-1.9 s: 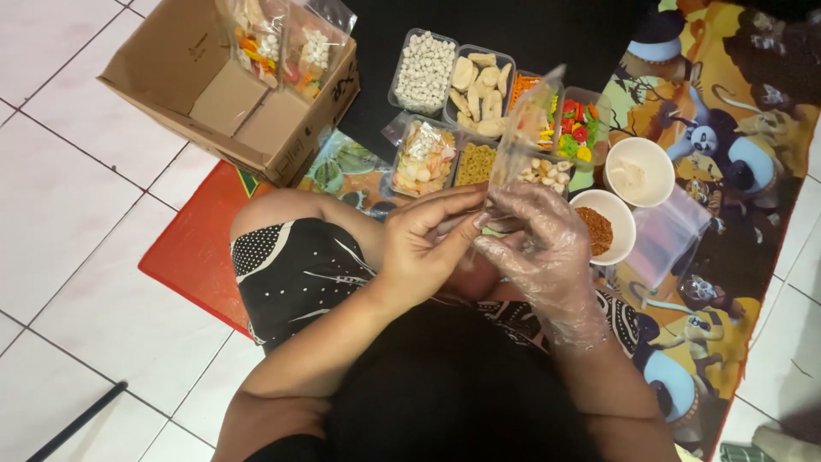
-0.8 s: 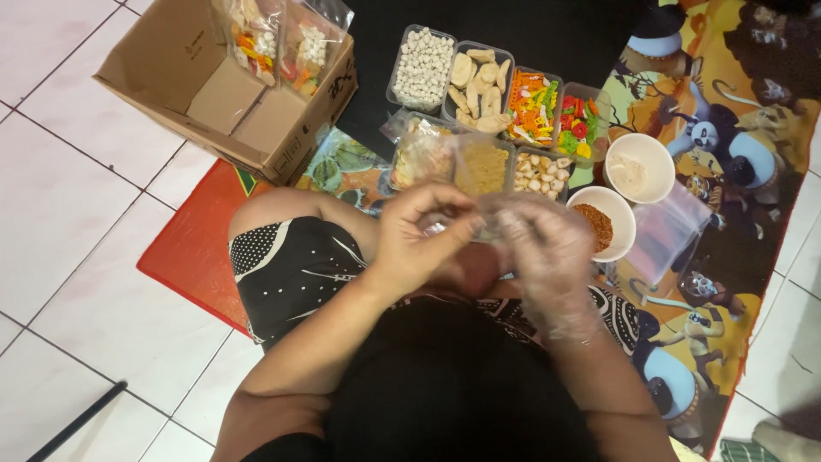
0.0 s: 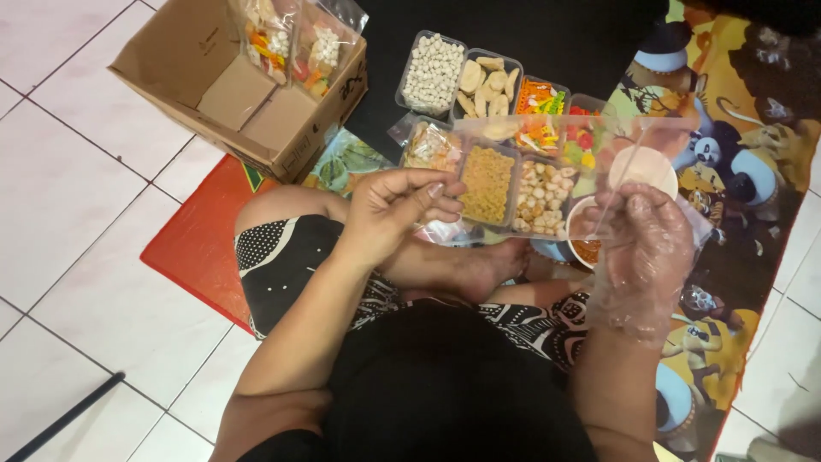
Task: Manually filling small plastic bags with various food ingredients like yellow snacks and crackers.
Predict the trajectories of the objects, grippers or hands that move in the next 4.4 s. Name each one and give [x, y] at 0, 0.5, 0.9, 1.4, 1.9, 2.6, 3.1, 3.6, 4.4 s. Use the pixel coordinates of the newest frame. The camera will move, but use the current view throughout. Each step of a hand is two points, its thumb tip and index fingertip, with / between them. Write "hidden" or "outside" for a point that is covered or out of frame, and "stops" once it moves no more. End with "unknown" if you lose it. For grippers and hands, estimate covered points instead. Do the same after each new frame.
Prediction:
clear plastic zip bag: [558, 177] [557, 191] [556, 195] [523, 192] [480, 174] [487, 175] [486, 178] [466, 191] [447, 209]
left hand: [434, 194]/[447, 178] [436, 198]/[444, 187] [434, 199]/[438, 188] [445, 189]/[407, 154] [526, 226]/[508, 205] [506, 220]/[503, 203] [510, 227]/[510, 210] [497, 232]/[492, 231] [493, 236]/[476, 245]
right hand: [639, 201]/[631, 191] [638, 210]/[633, 200] [640, 214]/[637, 201] [593, 215]/[592, 201] [515, 226]/[513, 220] [504, 240]/[506, 211] [512, 241]/[512, 213] [503, 235]/[498, 235] [513, 216]/[512, 221]

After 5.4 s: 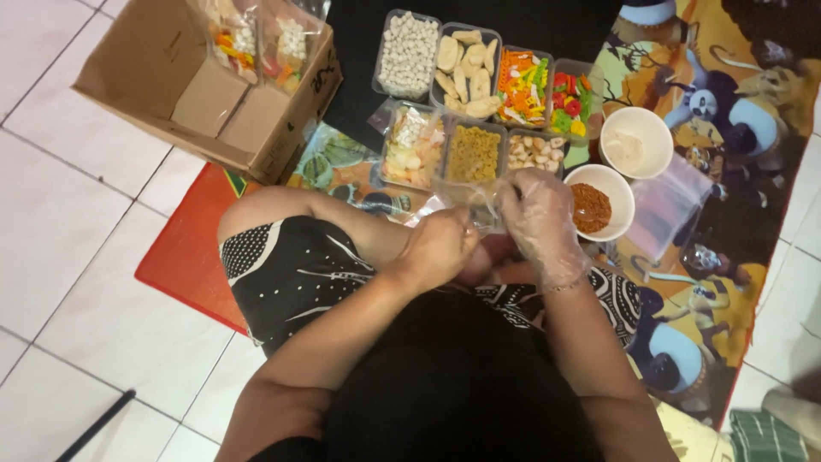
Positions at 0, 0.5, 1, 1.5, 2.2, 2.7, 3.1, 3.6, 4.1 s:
clear plastic zip bag: [459, 205] [460, 178] [475, 178] [472, 225] [480, 221] [482, 223] [484, 225] [496, 227] [489, 220]
left hand: [473, 220]/[467, 227] [470, 222]/[463, 225] [461, 227]/[446, 223] [485, 272]/[498, 179] [506, 236]/[500, 187] [500, 230]/[500, 186] [510, 238]/[485, 192] [501, 265]/[499, 187] [513, 239]/[491, 178]
right hand: [495, 185]/[502, 186] [470, 222]/[476, 190] [498, 196]/[496, 191] [484, 237]/[480, 229] [485, 230]/[486, 221] [479, 242]/[481, 227] [499, 231]/[481, 211] [512, 231]/[500, 216] [507, 237]/[501, 218]

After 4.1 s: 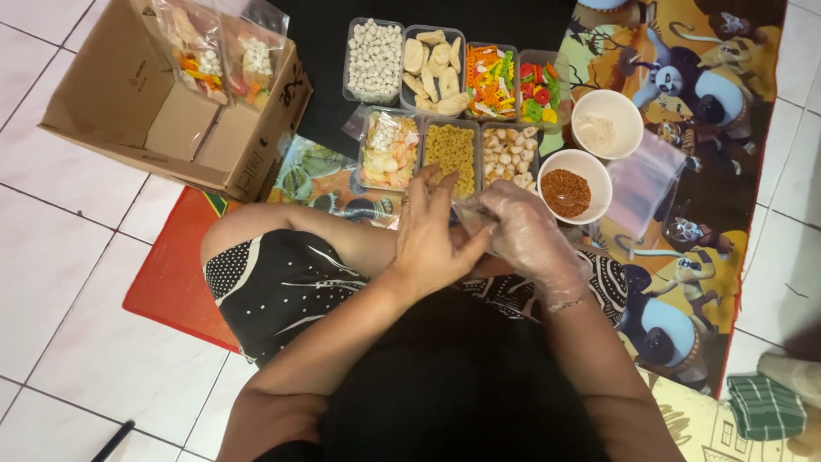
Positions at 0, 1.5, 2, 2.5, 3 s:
clear plastic zip bag: [462, 216] [453, 163] [419, 188] [417, 181] [402, 162]
left hand: [487, 231]/[460, 174] [473, 203]/[454, 193] [417, 147]/[392, 166] [380, 166]/[424, 152] [385, 157]/[409, 133]
right hand: [482, 230]/[473, 212] [446, 204]/[451, 179] [435, 222]/[426, 182] [415, 255]/[398, 203] [456, 211]/[468, 200]

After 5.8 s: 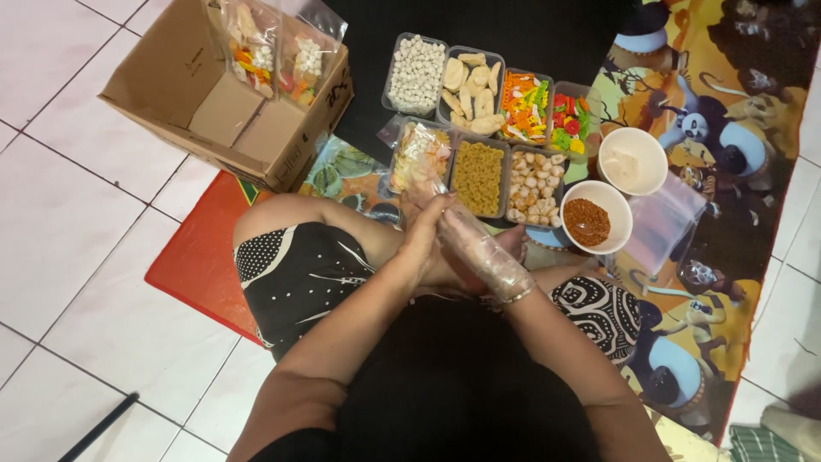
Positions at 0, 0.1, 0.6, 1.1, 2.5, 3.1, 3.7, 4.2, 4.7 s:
clear plastic zip bag: [443, 205] [442, 206] [435, 200] [428, 193] [451, 230] [472, 231] [426, 186] [356, 183] [311, 155]
left hand: [457, 188]/[404, 189] [459, 185]/[404, 186] [464, 189]/[399, 186] [425, 154]/[370, 176] [487, 262]/[479, 189] [493, 263]/[474, 199] [440, 221]/[392, 157] [383, 212]/[316, 159] [370, 170]/[267, 122]
right hand: [522, 224]/[483, 220] [485, 225]/[530, 224] [512, 224]/[479, 214] [470, 254]/[467, 221] [480, 254]/[475, 231] [504, 254]/[506, 226] [554, 221]/[560, 212] [537, 217]/[542, 207] [535, 227]/[546, 214]

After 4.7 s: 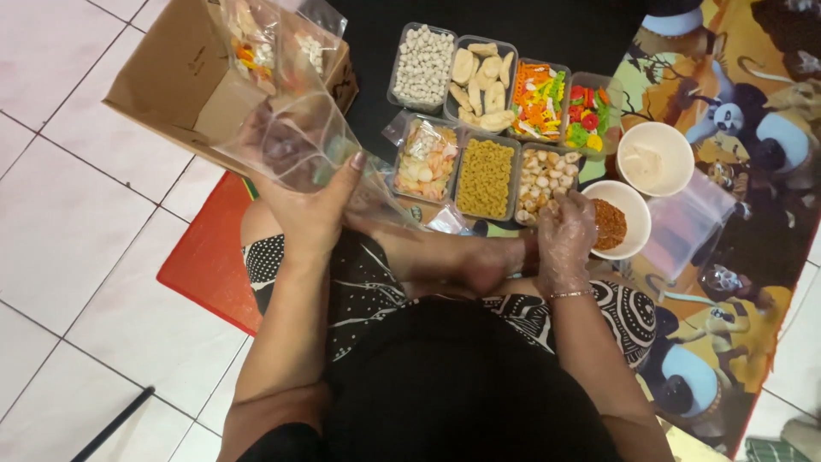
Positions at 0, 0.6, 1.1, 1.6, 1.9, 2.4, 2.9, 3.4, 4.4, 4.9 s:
clear plastic zip bag: [305, 148] [323, 141] [280, 146] [282, 147] [283, 141] [313, 159] [354, 165] [384, 143] [382, 138] [403, 139]
small pink plastic packet: [448, 222] [448, 222] [430, 207] [426, 219] [424, 223] [423, 226] [422, 215] [430, 207] stops
left hand: [366, 161]/[259, 115] [381, 153]/[288, 103] [334, 163]/[244, 113] [337, 162]/[244, 118] [334, 163]/[245, 112] [361, 172]/[284, 124] [401, 191]/[315, 135] [421, 161]/[369, 122] [409, 153]/[373, 111] [407, 167]/[378, 114]
right hand: [543, 212]/[556, 198] [544, 220]/[547, 215] [430, 196]/[426, 213] [428, 220]/[435, 221] [436, 226]/[435, 223] [439, 224]/[440, 226] [428, 217]/[441, 212] [510, 199]/[511, 197] [515, 184]/[519, 187] [485, 118]/[484, 117]

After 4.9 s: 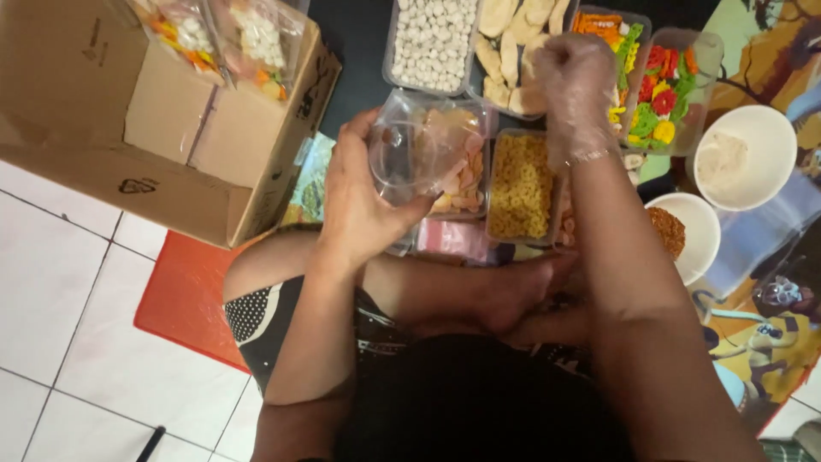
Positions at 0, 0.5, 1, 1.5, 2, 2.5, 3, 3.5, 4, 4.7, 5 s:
clear plastic zip bag: [417, 151] [426, 144] [429, 154] [442, 162] [442, 178] [474, 340] [478, 354] [474, 336] [475, 336] [522, 348] [513, 329]
long pale oval cracker: hidden [511, 4] [521, 3] outside [645, 73] [563, 405] [514, 409] [511, 327] [486, 315] [405, 325] [410, 310]
left hand: [424, 194]/[375, 110] [428, 189]/[381, 108] [435, 197]/[391, 117] [443, 200]/[399, 126] [453, 222]/[407, 135] [476, 365]/[482, 301] [482, 373]/[512, 328] [494, 364]/[518, 299] [488, 381]/[522, 319] [523, 362]/[619, 338] [522, 357]/[613, 327]
right hand: [546, 55]/[543, 50] [510, 31]/[525, 19] [536, 15]/[535, 9] [541, 6]/[547, 6] [644, 103]/[669, 60] [610, 410]/[563, 419] [588, 446]/[523, 407] [543, 331]/[558, 330] [535, 325]/[539, 329] [634, 396]/[547, 356] [571, 352]/[525, 320]

